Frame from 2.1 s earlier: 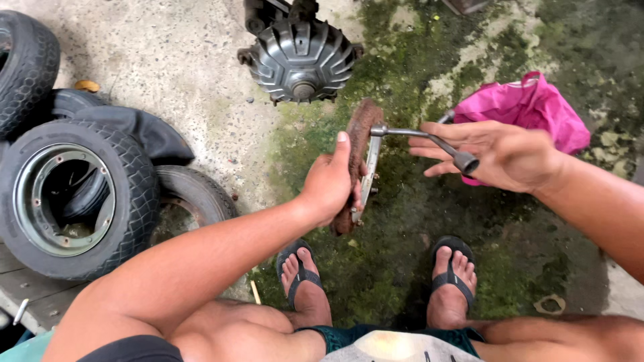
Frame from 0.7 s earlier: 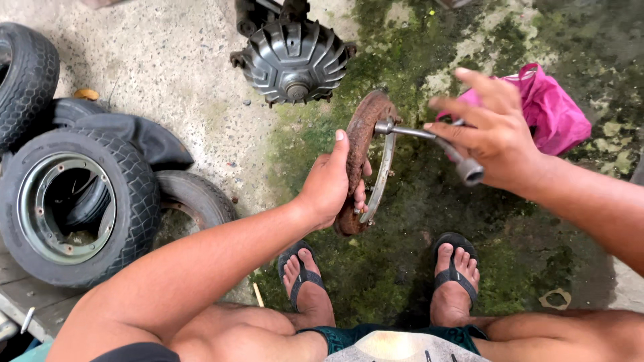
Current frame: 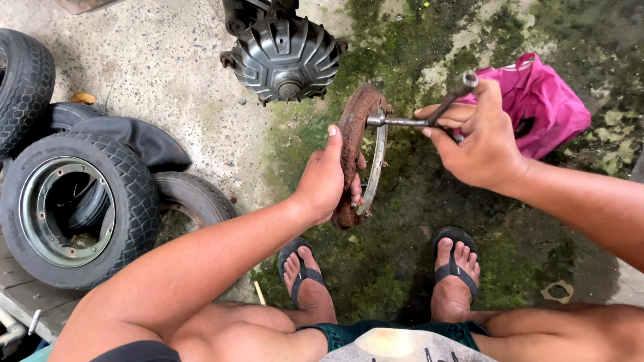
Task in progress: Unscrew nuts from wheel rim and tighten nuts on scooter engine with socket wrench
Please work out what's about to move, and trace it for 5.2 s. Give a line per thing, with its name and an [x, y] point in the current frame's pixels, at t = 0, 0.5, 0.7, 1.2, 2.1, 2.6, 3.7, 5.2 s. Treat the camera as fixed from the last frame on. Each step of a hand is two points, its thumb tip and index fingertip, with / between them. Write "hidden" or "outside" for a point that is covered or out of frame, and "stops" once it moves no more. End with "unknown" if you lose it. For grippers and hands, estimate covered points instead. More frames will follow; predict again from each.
rusty wheel rim: [360, 154] [360, 166] [353, 164] [361, 152] [356, 151] [357, 148] [347, 39] [377, 127]
Y-shaped socket wrench: [431, 122] [441, 144] [442, 142] [424, 138] [416, 130] [420, 124] [449, 86] [441, 139]
left hand: [334, 128]/[363, 172] [335, 139]/[365, 176] [327, 135]/[357, 171] [329, 136]/[362, 176] [324, 132]/[358, 171] [322, 128]/[357, 169] [321, 49]/[345, 117] [355, 129]/[377, 167]
right hand: [432, 130]/[455, 101] [429, 145]/[421, 140] [431, 131]/[423, 145] [428, 131]/[430, 128] [418, 124]/[409, 146] [445, 162]/[404, 123] [444, 134]/[449, 78] [436, 150]/[471, 113]

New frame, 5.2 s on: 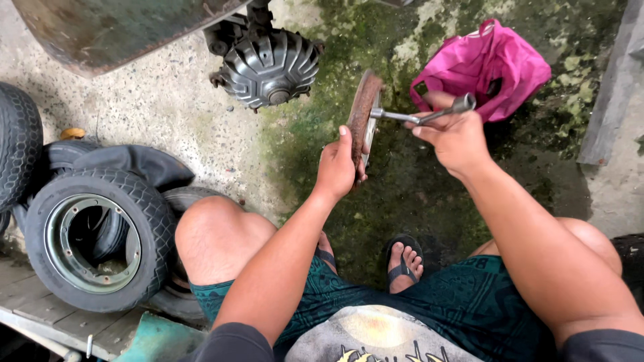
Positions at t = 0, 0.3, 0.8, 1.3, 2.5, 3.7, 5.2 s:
rusty wheel rim: [363, 123] [357, 130] [348, 131] [345, 125] [326, 136] [336, 120] [334, 128]
Y-shaped socket wrench: [420, 121] [407, 119] [402, 119] [393, 116] [381, 108] [387, 130] [409, 160]
left hand: [345, 128]/[370, 156] [339, 127]/[364, 154] [331, 126]/[354, 152] [332, 123]/[340, 122] [308, 123]/[326, 144] [323, 129]/[328, 126] [317, 114]/[334, 125]
right hand: [417, 132]/[442, 94] [413, 132]/[407, 117] [406, 118]/[395, 114] [394, 128]/[390, 120] [381, 128]/[390, 118] [398, 128]/[397, 123] [398, 175]/[394, 160]

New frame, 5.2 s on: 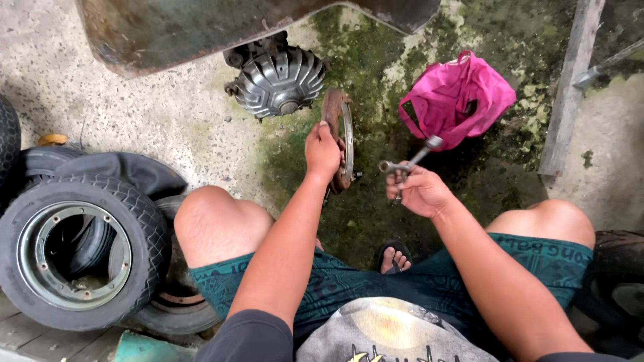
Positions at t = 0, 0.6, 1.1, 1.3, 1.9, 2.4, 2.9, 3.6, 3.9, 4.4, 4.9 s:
rusty wheel rim: [339, 139] [350, 120] [351, 135] [346, 132] [346, 135] [337, 135] [334, 134] [336, 134] [340, 134] stops
Y-shaped socket wrench: [406, 168] [394, 167] [380, 168] [370, 188] [370, 173] [371, 172] [371, 159] [373, 168] [376, 166] [378, 167] [377, 172]
left hand: [324, 125]/[339, 135] [341, 118]/[352, 133] [339, 118]/[349, 134] [329, 119]/[342, 134] [324, 120]/[340, 139] [319, 115]/[336, 134] [319, 117]/[334, 128] [321, 117]/[338, 136] [322, 119]/[340, 133] [325, 121]/[341, 134] [329, 123]/[345, 140]
right hand: [397, 182]/[393, 168] [377, 168]/[375, 174] [369, 167]/[372, 176] [359, 177]/[368, 177] [399, 189]/[378, 161] [370, 167]/[387, 155] [392, 170]/[372, 154] [376, 175]/[369, 164] [399, 179]/[373, 158] [377, 178]/[376, 167] [379, 157]/[385, 172]

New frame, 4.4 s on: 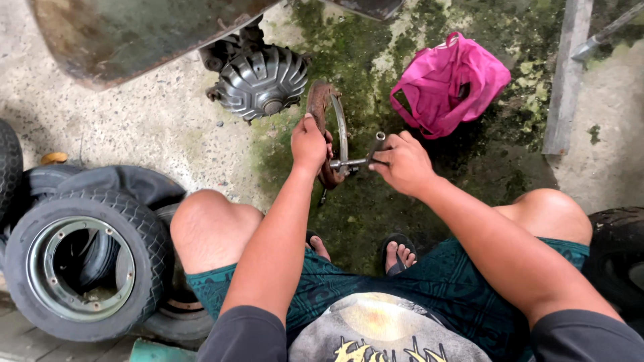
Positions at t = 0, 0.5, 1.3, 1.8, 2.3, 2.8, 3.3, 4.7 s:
rusty wheel rim: [328, 134] [330, 130] [328, 133] [329, 130] [326, 126] [329, 122] stops
Y-shaped socket wrench: [368, 160] [368, 165] [369, 164] [371, 167] [370, 163] [370, 166] [391, 156] [362, 168]
left hand: [310, 117]/[327, 129] [314, 119]/[331, 135] [309, 116]/[327, 127] [312, 116]/[330, 135] [313, 119]/[329, 135] [322, 118]/[338, 133] [318, 117]/[334, 132] [325, 117]/[343, 136]
right hand: [369, 171]/[367, 160] [369, 150]/[377, 164] [377, 176]/[369, 158] [373, 177]/[378, 146] [372, 158]/[361, 164] [366, 165]/[363, 166] [380, 158]/[379, 161] [345, 162]/[351, 170]

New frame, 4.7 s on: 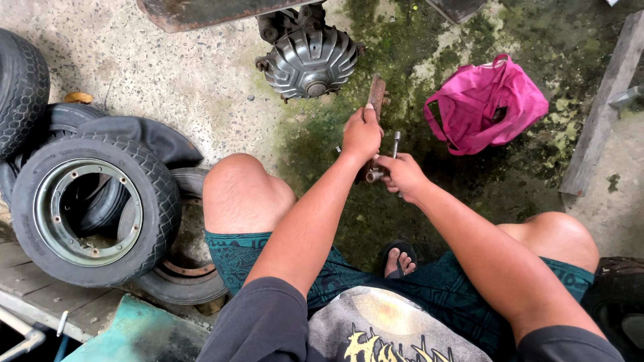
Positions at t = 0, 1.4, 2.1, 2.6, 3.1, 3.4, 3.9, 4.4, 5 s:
left hand: [371, 107]/[383, 130] [352, 101]/[366, 121] [353, 102]/[365, 125] [357, 99]/[369, 121] [353, 103]/[366, 122] stops
right hand: [375, 157]/[379, 167] [386, 171]/[391, 175] [388, 182]/[395, 180] [409, 155]/[391, 168] [397, 178]/[399, 161] [403, 185]/[397, 158] [396, 175]/[406, 169] [394, 180]/[391, 173] [397, 183]/[402, 174]

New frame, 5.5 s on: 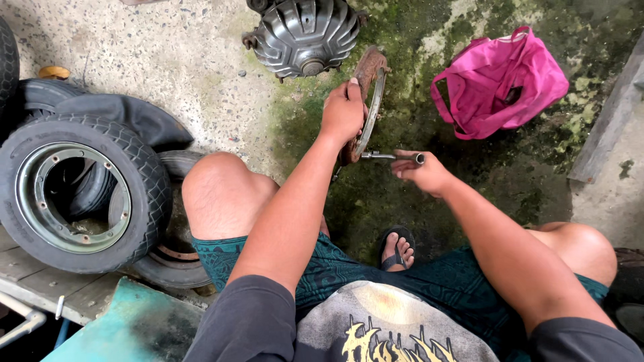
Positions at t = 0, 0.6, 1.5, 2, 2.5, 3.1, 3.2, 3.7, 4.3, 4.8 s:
rusty wheel rim: [367, 103] [367, 103] [369, 103] [369, 105] [369, 106] [365, 105] [365, 104] [367, 106] [393, 115] [409, 114]
Y-shaped socket wrench: [395, 157] [395, 163] [395, 161] [398, 162] [394, 166] [401, 163] [408, 161] [424, 136] [480, 140] [473, 138]
left hand: [353, 85]/[367, 109] [355, 84]/[370, 106] [356, 84]/[370, 105] [355, 85]/[369, 112] [355, 84]/[368, 106] [350, 86]/[366, 104] [351, 85]/[367, 104] [355, 86]/[371, 108] [360, 102]/[378, 130] [369, 124]/[396, 145]
right hand: [398, 172]/[397, 152] [394, 176]/[407, 159] [395, 164]/[399, 159] [394, 164]/[400, 159] [405, 159]/[394, 165] [402, 175]/[402, 168] [406, 173]/[405, 168] [424, 135]/[416, 143] [466, 125]/[463, 129] [455, 129]/[453, 134]

